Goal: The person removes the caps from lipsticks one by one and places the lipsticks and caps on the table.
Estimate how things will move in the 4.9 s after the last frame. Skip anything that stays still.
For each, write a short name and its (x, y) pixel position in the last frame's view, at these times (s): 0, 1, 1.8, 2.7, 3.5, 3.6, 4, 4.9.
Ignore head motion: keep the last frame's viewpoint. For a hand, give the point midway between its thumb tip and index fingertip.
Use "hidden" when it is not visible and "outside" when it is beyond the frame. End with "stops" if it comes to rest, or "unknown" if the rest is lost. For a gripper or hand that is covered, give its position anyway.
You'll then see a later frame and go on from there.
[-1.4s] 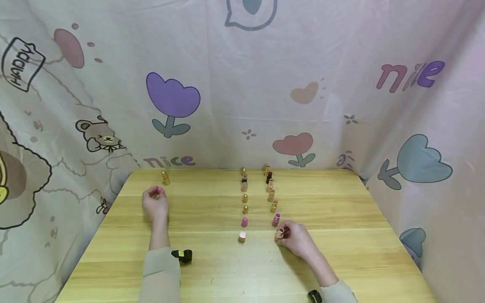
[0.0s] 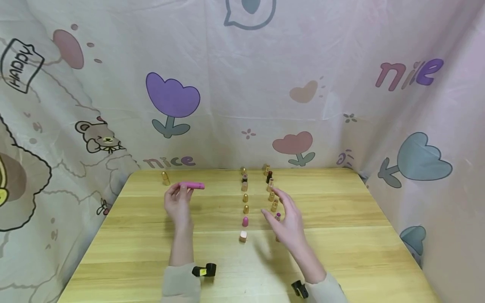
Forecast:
pink lipstick cap: (185, 184) (224, 183) (209, 183) (205, 178) (205, 187) (206, 189) (206, 191) (207, 193)
pink lipstick tube: (197, 185) (235, 191) (237, 192) (236, 174) (226, 184) (227, 186) (226, 191) (225, 192)
left hand: (175, 185) (217, 184) (202, 181) (201, 179) (201, 190) (202, 191) (202, 193) (160, 169)
right hand: (262, 200) (229, 193) (233, 196) (230, 176) (222, 188) (222, 190) (220, 196) (219, 196)

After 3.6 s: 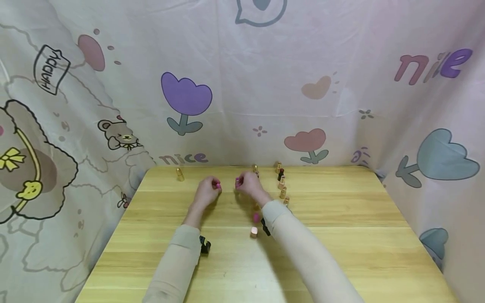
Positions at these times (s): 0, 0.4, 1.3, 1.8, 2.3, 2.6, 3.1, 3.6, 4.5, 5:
gold lipstick cap: (179, 170) (179, 170) (177, 169) (177, 170) (177, 172) (178, 175) (178, 180) (185, 183) (209, 183) (214, 185)
gold lipstick tube: (180, 177) (180, 177) (180, 173) (182, 176) (183, 178) (184, 180) (188, 182) (196, 184) (220, 187) (225, 188)
left hand: (214, 188) (214, 189) (175, 166) (171, 169) (170, 172) (170, 175) (171, 179) (177, 183) (201, 183) (206, 183)
right hand: (233, 187) (232, 192) (231, 193) (231, 193) (231, 193) (231, 186) (232, 173) (222, 174) (213, 189) (216, 190)

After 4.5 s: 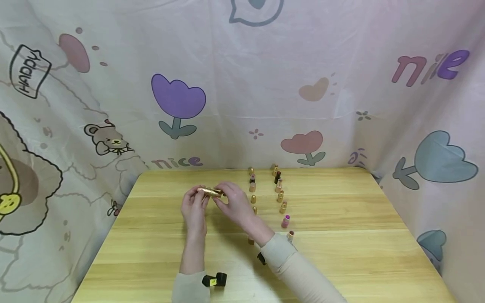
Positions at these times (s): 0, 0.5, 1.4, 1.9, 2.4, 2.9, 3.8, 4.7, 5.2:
gold lipstick cap: (204, 190) (209, 192) (210, 191) (193, 191) (201, 189) (208, 196) (211, 205) (211, 207) (211, 209)
gold lipstick tube: (215, 194) (221, 195) (222, 196) (220, 191) (230, 187) (230, 198) (232, 204) (233, 208) (233, 208)
left hand: (196, 189) (200, 189) (199, 189) (184, 189) (198, 189) (205, 198) (208, 208) (203, 191) (188, 194)
right hand: (208, 195) (211, 196) (213, 196) (218, 194) (223, 190) (224, 205) (226, 209) (241, 184) (290, 179)

